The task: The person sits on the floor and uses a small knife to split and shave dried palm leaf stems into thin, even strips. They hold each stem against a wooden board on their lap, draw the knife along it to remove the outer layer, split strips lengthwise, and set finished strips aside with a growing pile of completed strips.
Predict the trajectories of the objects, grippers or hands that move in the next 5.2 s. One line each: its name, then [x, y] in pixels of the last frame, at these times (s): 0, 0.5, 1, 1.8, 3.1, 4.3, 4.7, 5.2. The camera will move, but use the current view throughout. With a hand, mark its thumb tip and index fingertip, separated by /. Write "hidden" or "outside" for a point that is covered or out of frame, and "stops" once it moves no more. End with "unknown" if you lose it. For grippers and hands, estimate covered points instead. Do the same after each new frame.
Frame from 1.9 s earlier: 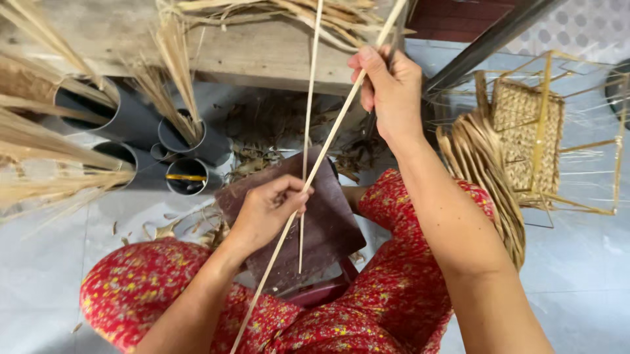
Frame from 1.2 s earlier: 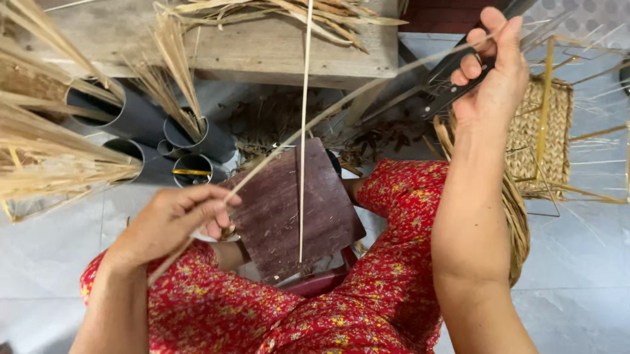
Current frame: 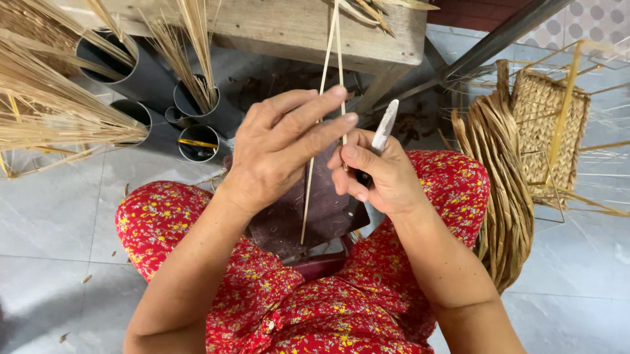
small black-handled knife: [375, 148] [310, 149] [372, 188] [377, 170] [445, 281] outside outside outside
long pale palm strip: [339, 49] [179, 83] [295, 135] [275, 213] [299, 277] [389, 296] [415, 299] [442, 296]
left hand: [322, 140]/[346, 116] [238, 163]/[235, 159] [371, 304]/[371, 295] [117, 351]/[117, 351] [385, 248]/[394, 237] [466, 317]/[465, 311] [488, 322]/[490, 316] [512, 324]/[513, 319]
right hand: [351, 147]/[342, 162] [285, 143]/[280, 160] [377, 186]/[326, 174] [366, 149]/[336, 146] [466, 281]/[424, 211] [518, 341]/[476, 310] [533, 343]/[498, 317] [556, 346]/[520, 319]

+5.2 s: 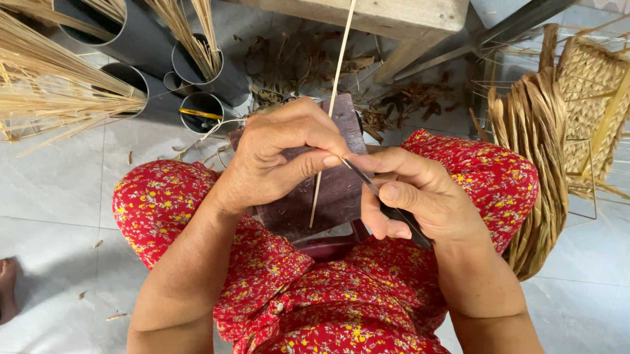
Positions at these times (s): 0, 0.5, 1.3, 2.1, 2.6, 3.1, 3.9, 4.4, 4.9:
small black-handled knife: [386, 201] [389, 204] [452, 212] [528, 199] [564, 190] [618, 185] outside outside outside
long pale palm strip: [241, 121] [248, 123] [314, 128] [380, 115] [401, 119] [439, 123] [460, 148] [467, 154] [454, 162]
left hand: [338, 160]/[337, 153] [343, 165]/[343, 156] [406, 173]/[408, 163] [480, 152]/[481, 144] [508, 146]/[512, 138] [555, 146]/[558, 134] [592, 167]/[587, 152] [607, 174]/[601, 163] [597, 182]/[586, 174]
right hand: [391, 187]/[358, 161] [390, 189]/[362, 166] [456, 197]/[429, 174] [535, 175]/[507, 157] [575, 168]/[542, 149] outside/[598, 144] outside outside/[624, 161] outside/[608, 167]

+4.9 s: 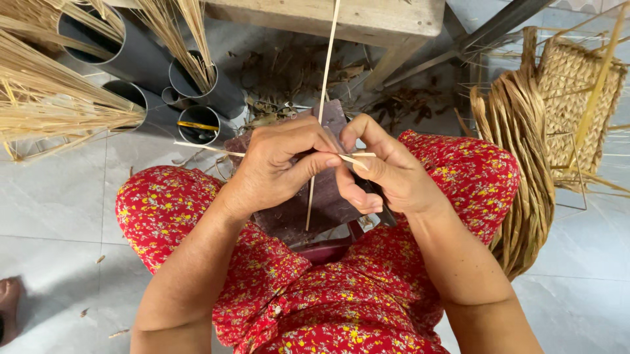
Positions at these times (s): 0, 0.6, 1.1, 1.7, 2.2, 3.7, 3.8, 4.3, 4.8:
small black-handled knife: [358, 174] [460, 229] [577, 292] [283, 244] [287, 240] [456, 192] [446, 198] [377, 218] [401, 187]
long pale palm strip: [243, 155] [380, 114] [612, 142] [301, 154] [297, 164] [404, 203] [399, 204] [367, 216] [348, 244]
left hand: [338, 160]/[332, 155] [316, 173]/[320, 129] [347, 234]/[358, 221] [246, 268]/[252, 267] [226, 310]/[219, 321] outside outside [328, 273]/[340, 267] [273, 339]/[286, 326]

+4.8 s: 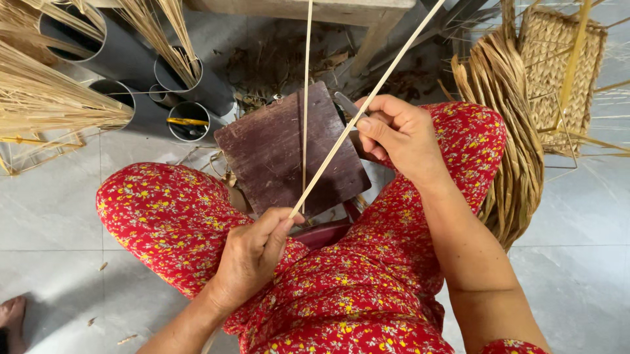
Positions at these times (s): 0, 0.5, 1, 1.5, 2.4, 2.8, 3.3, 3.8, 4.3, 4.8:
small black-handled knife: [360, 118] [383, 113] [419, 98] [427, 91] [392, 99] [369, 113] [367, 123] [349, 135] [335, 140] [332, 145]
long pale palm strip: [330, 157] [319, 184] [278, 230] [250, 251] [207, 101] [263, 59] [276, 70] [277, 78] [273, 82] [234, 67]
long pale palm strip: hidden hidden hidden hidden [214, 125] [260, 65] [272, 69] [281, 83] stops
left hand: [288, 222]/[296, 216] [265, 259]/[274, 249] [235, 285]/[243, 272] [216, 291]/[225, 280] [202, 68]/[217, 62] [265, 25]/[260, 15] [272, 34]/[269, 35] [274, 56]/[258, 44] [277, 88]/[267, 86] [236, 61]/[229, 56]
right hand: [360, 122]/[355, 112] [381, 108]/[375, 101] [410, 76]/[404, 70] [419, 67]/[410, 64] [383, 70]/[375, 64] [350, 91]/[342, 84] [347, 108]/[340, 100] [329, 123]/[323, 116] [312, 130]/[307, 122] [309, 135]/[305, 124]

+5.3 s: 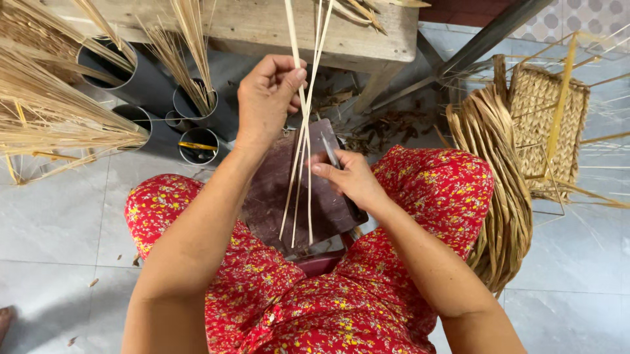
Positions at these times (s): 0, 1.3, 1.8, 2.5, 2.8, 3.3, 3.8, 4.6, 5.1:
small black-handled knife: [340, 172] [352, 132] [353, 168] [357, 191] [356, 190] [358, 192] [355, 192] [348, 189] [343, 184]
long pale palm strip: [299, 84] [309, 82] [275, 89] [284, 91] [282, 92] [283, 92] [277, 93] [273, 95] [266, 92]
left hand: [303, 72]/[303, 66] [352, 205]/[375, 191] [334, 143]/[333, 120] [338, 152]/[339, 129] [337, 151]/[338, 129] [338, 151]/[340, 130] [333, 150]/[336, 131] [327, 151]/[325, 135] [319, 147]/[317, 133]
right hand: [314, 168]/[311, 165] [339, 119]/[333, 126] [360, 147]/[334, 120] [366, 170]/[355, 135] [364, 169]/[353, 136] [366, 170]/[357, 136] [363, 171]/[355, 138] [353, 166]/[344, 135] [347, 160]/[337, 133]

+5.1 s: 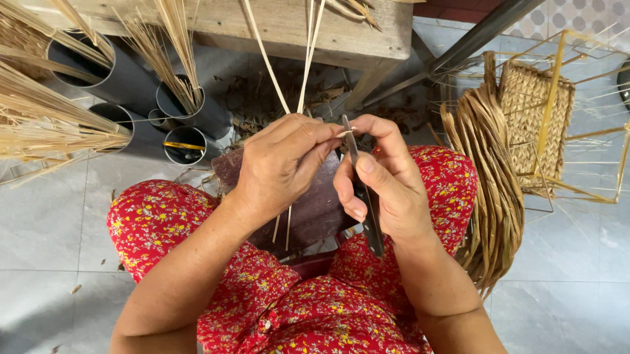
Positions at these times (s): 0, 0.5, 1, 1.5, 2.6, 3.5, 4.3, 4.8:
small black-handled knife: [362, 185] [346, 197] [329, 153] [330, 155] [343, 142] [384, 123] [439, 127] [457, 129]
long pale palm strip: [276, 81] [289, 82] [317, 135] [320, 160] [305, 181] [315, 174] [299, 200] [130, 183]
left hand: [334, 144]/[334, 128] [327, 161]/[327, 131] [338, 288]/[335, 293] [280, 183]/[288, 174] [245, 299]/[253, 288] [244, 267]/[258, 256] [171, 310]/[188, 294] [132, 240]/[154, 228]
right hand: [368, 158]/[355, 128] [342, 164]/[334, 136] [325, 150]/[323, 123] [327, 155]/[327, 135] [335, 142]/[346, 109] [380, 120]/[387, 93] [444, 99]/[450, 78] [476, 96]/[477, 79]

